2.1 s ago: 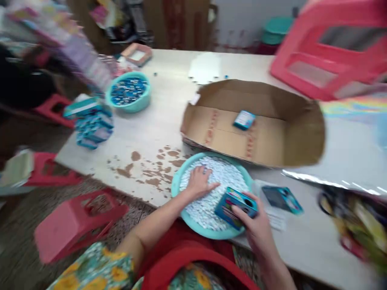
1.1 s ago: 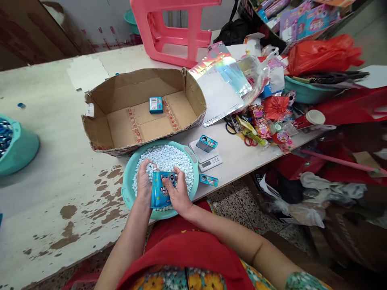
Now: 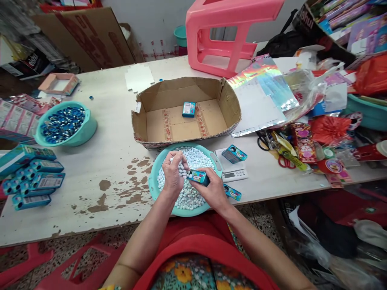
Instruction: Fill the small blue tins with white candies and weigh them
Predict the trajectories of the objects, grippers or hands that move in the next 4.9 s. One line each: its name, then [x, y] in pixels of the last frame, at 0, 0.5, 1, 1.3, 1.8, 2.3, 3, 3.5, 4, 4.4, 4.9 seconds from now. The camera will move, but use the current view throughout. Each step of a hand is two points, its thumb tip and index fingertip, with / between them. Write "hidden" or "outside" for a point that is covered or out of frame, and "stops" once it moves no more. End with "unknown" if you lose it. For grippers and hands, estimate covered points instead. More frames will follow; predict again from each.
small blue candy tin: [198, 177] [196, 179] [195, 176] [204, 177] [211, 175] [198, 180] [197, 178] [195, 176] [197, 178] [197, 179] [195, 176]
left hand: [182, 152]/[181, 159] [183, 152]/[186, 161] [182, 148]/[187, 159] [178, 143]/[184, 151] [197, 165]/[193, 167] [182, 154]/[183, 161] [181, 149]/[183, 156] [184, 149]/[185, 157] [187, 152]/[188, 160] [178, 152]/[179, 159] [171, 160]/[181, 161]
right hand: [191, 183]/[194, 174] [192, 182]/[194, 172] [190, 177]/[192, 168] [199, 179]/[204, 167] [207, 179]/[212, 168] [195, 182]/[196, 172] [190, 179]/[194, 169] [191, 178]/[194, 169] [194, 181]/[197, 171] [193, 185]/[198, 174] [192, 184]/[197, 171]

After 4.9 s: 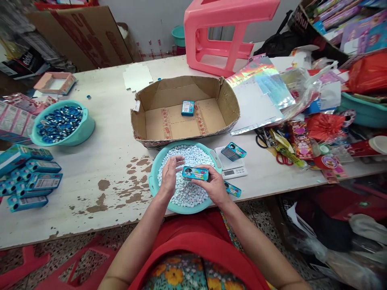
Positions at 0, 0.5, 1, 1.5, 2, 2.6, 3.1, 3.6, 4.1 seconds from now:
small blue candy tin: [195, 173] [273, 174] [268, 169] [238, 152] stops
small blue candy tin: [233, 151] [233, 151] [237, 149] [215, 145] [209, 172] [220, 184] [322, 184] [308, 179] [305, 177]
left hand: [172, 157]/[181, 158] [196, 152]/[196, 154] [233, 152]/[237, 146] [225, 148]/[221, 137] [186, 152]/[198, 157] [186, 165]/[186, 162] [197, 169]/[196, 171] [245, 145]/[241, 146] [241, 146]/[243, 144]
right hand: [193, 180]/[198, 168] [275, 174]/[287, 173] [273, 167]/[283, 168] [242, 152]/[252, 145] [208, 180]/[212, 169] [217, 193]/[221, 181] [327, 192]/[336, 183] [322, 185]/[321, 176] [319, 181]/[317, 176]

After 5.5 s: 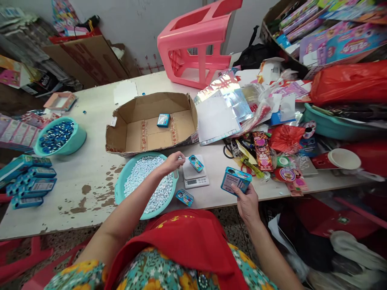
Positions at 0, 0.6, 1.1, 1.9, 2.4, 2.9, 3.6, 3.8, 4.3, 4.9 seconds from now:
small blue candy tin: [196, 164] [196, 164] [196, 164] [171, 151] [87, 181] stops
small blue candy tin: [236, 181] [237, 184] [227, 179] [213, 169] [190, 162] [193, 164] [187, 162] stops
left hand: [184, 162]/[184, 161] [188, 153]/[191, 153] [189, 158]/[195, 156] [166, 156]/[164, 156] [86, 186]/[80, 189] unknown
right hand: [233, 185]/[238, 181] [233, 189]/[238, 184] [224, 183]/[229, 179] [210, 172]/[216, 169] [191, 168]/[195, 160] [199, 164]/[202, 163] [197, 177]/[198, 176] [184, 173]/[184, 173] [177, 181]/[175, 174] [178, 202]/[180, 187]

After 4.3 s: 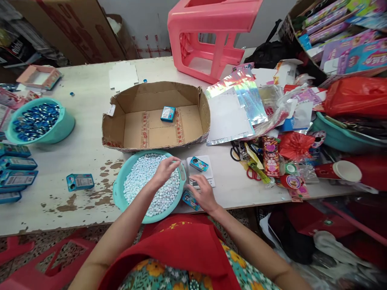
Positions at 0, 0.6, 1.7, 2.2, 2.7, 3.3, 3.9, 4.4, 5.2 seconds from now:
small blue candy tin: [199, 164] [201, 165] [96, 178] stops
small blue candy tin: [190, 200] [189, 199] [199, 162] [203, 165] [201, 163] [162, 177] [179, 173] [204, 169] [204, 170]
left hand: [181, 162]/[180, 164] [195, 165]/[194, 162] [96, 179]/[91, 186] [158, 171]/[154, 171] [145, 166]/[149, 170] [136, 158]/[142, 168] [151, 167]/[149, 166] [157, 172]/[157, 174] [158, 173]/[157, 176]
right hand: [189, 185]/[187, 177] [185, 206]/[188, 190] [194, 164]/[199, 156] [227, 169]/[227, 165] [198, 166]/[203, 161] [160, 182]/[160, 174] [176, 178]/[178, 169] [201, 172]/[205, 165] [224, 182]/[223, 178]

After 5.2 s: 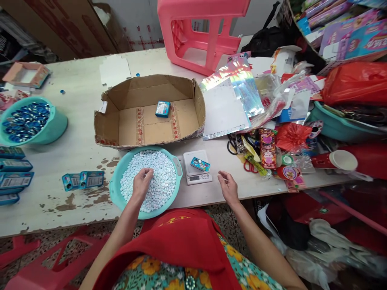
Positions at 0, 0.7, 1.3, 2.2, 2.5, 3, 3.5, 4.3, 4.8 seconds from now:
small blue candy tin: [200, 164] [174, 166] [185, 164] [200, 164] [200, 164] [200, 163] [177, 164] [21, 200] [47, 195]
left hand: [153, 170]/[153, 172] [147, 153]/[159, 153] [157, 158]/[159, 160] [154, 166]/[153, 165] [179, 159]/[179, 155] [199, 169]/[199, 160] [154, 150]/[165, 151] [29, 197]/[7, 202] [52, 202]/[42, 197]
right hand: [220, 176]/[220, 172] [175, 173]/[173, 165] [188, 172]/[192, 163] [230, 173]/[230, 171] [227, 178]/[228, 177] [204, 173]/[210, 164] [176, 169]/[177, 160] [141, 111]/[156, 99] unknown

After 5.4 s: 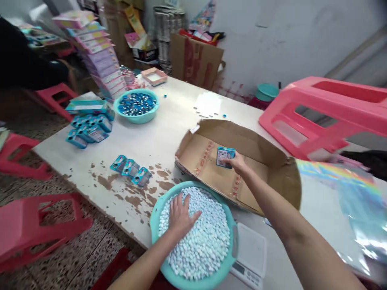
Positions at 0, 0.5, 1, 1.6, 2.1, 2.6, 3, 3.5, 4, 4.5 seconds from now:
small blue candy tin: [226, 157] [244, 241] [214, 238] [217, 226] [215, 225] [216, 225] [214, 227] [236, 248] [225, 237] [216, 239]
left hand: [198, 212]/[189, 196] [209, 210]/[205, 212] [224, 222]/[220, 227] [225, 210]/[220, 214] [231, 210]/[225, 212] [231, 207]/[230, 213] [231, 207]/[231, 211] [215, 215]/[209, 206] [220, 215]/[213, 218] [226, 214]/[222, 221]
right hand: [222, 153]/[225, 152] [255, 255]/[257, 240] [222, 260]/[226, 248] [223, 251]/[228, 237] [226, 245]/[231, 234] [228, 245]/[233, 235] [223, 244]/[228, 233] [248, 274]/[254, 255] [237, 257]/[243, 246] [225, 258]/[232, 247]

